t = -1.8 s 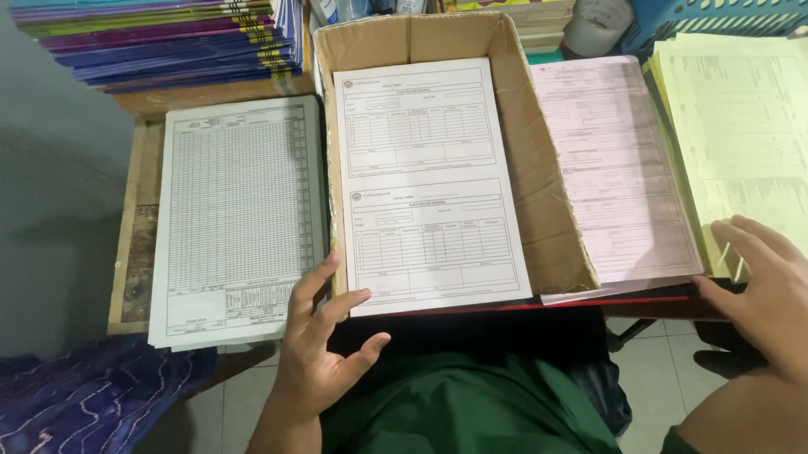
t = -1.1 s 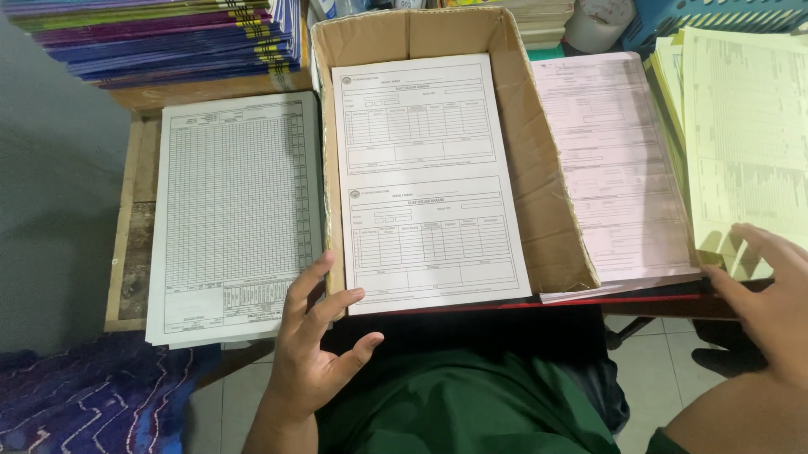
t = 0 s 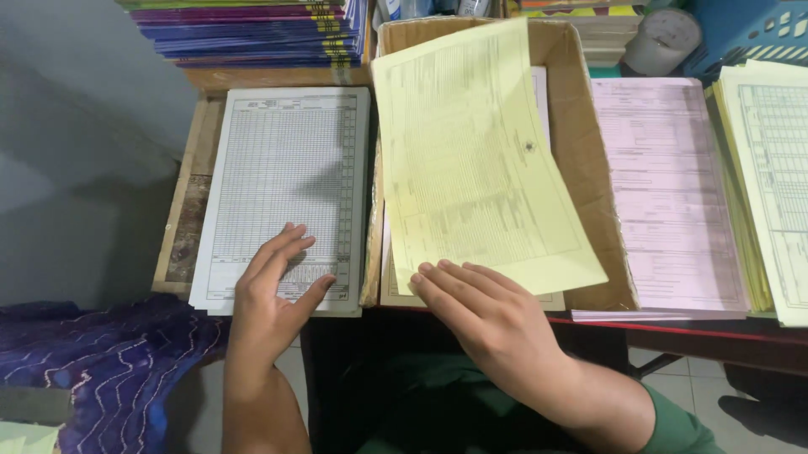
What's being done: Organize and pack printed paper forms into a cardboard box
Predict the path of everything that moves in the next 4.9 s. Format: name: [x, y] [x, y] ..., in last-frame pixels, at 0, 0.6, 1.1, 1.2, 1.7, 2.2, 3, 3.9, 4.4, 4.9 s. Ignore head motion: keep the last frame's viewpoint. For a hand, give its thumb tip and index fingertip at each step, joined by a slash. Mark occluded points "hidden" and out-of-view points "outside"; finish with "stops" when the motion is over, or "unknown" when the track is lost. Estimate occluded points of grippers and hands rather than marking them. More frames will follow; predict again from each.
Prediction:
yellow printed form with emblem: [477, 164] [468, 185] [471, 183] [471, 183] [471, 183] [471, 183] [471, 183] [471, 183] hidden hidden
pink printed form: [660, 192] [660, 192] [660, 192] [660, 192] [660, 192] [660, 192] [658, 194] [461, 205] [459, 183] [460, 186]
white grid form: [284, 195] [284, 195] [284, 195] [284, 195] [284, 195] [284, 195] [284, 195] [280, 195] [277, 194] [309, 237]
left hand: [330, 278]/[314, 241] [325, 278]/[312, 245] [326, 274]/[314, 243] [329, 268]/[320, 245] [355, 325]/[358, 267] [415, 310]/[345, 242] [359, 318]/[303, 257] [289, 308]/[292, 290] [275, 280]/[266, 277] [354, 336]/[321, 308]
right hand: [437, 306]/[416, 283] [454, 319]/[419, 269] [432, 312]/[423, 272] [463, 333]/[458, 315] [649, 304]/[648, 258] [663, 300]/[661, 250] [692, 289]/[684, 275] [488, 312]/[469, 301] [455, 311]/[446, 275] [416, 401]/[402, 301]

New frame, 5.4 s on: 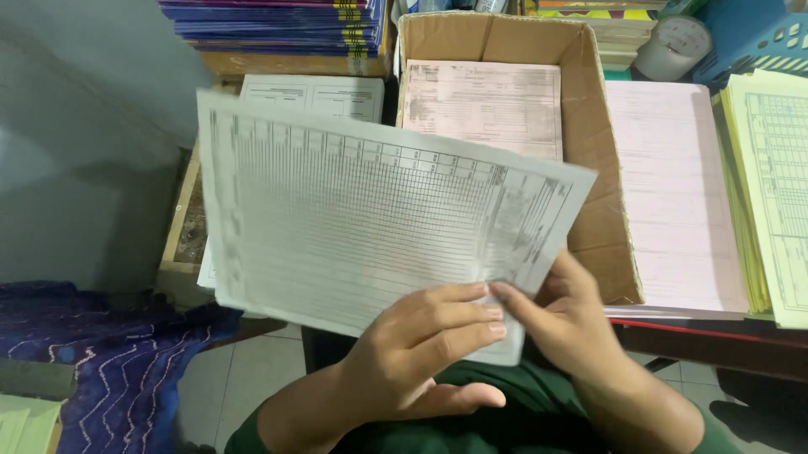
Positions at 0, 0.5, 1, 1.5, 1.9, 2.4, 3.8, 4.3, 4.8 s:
white grid form: [379, 227] [575, 209] [498, 200] [476, 180] [484, 180] stops
yellow printed form with tables: [778, 195] [778, 195] [778, 195] [778, 195] [778, 195] [778, 195] hidden hidden outside
left hand: [501, 398]/[496, 332] [474, 340]/[509, 331] [485, 308]/[498, 306] [510, 323]/[504, 288] [409, 327]/[359, 262] [408, 331]/[370, 238] [355, 319]/[342, 259] [359, 321]/[347, 255] [361, 315]/[348, 253]
right hand: [501, 289]/[504, 252] [661, 156]/[653, 106] [592, 98]/[649, 8] [630, 286]/[673, 207] [622, 324]/[655, 258] [621, 335]/[630, 250] unknown

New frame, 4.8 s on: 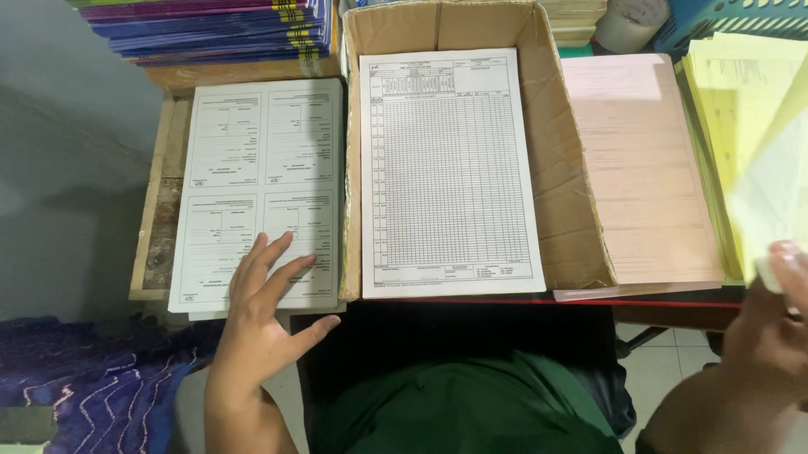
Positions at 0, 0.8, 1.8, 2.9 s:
yellow printed form with tables: [776, 189] [435, 177] stops
left hand: [335, 320]/[313, 259] [341, 315]/[313, 256] [342, 314]/[313, 257] [396, 317]/[324, 251]
right hand: [773, 250]/[782, 259] [389, 294]/[392, 279] [432, 293]/[425, 247] [617, 254]/[600, 248]

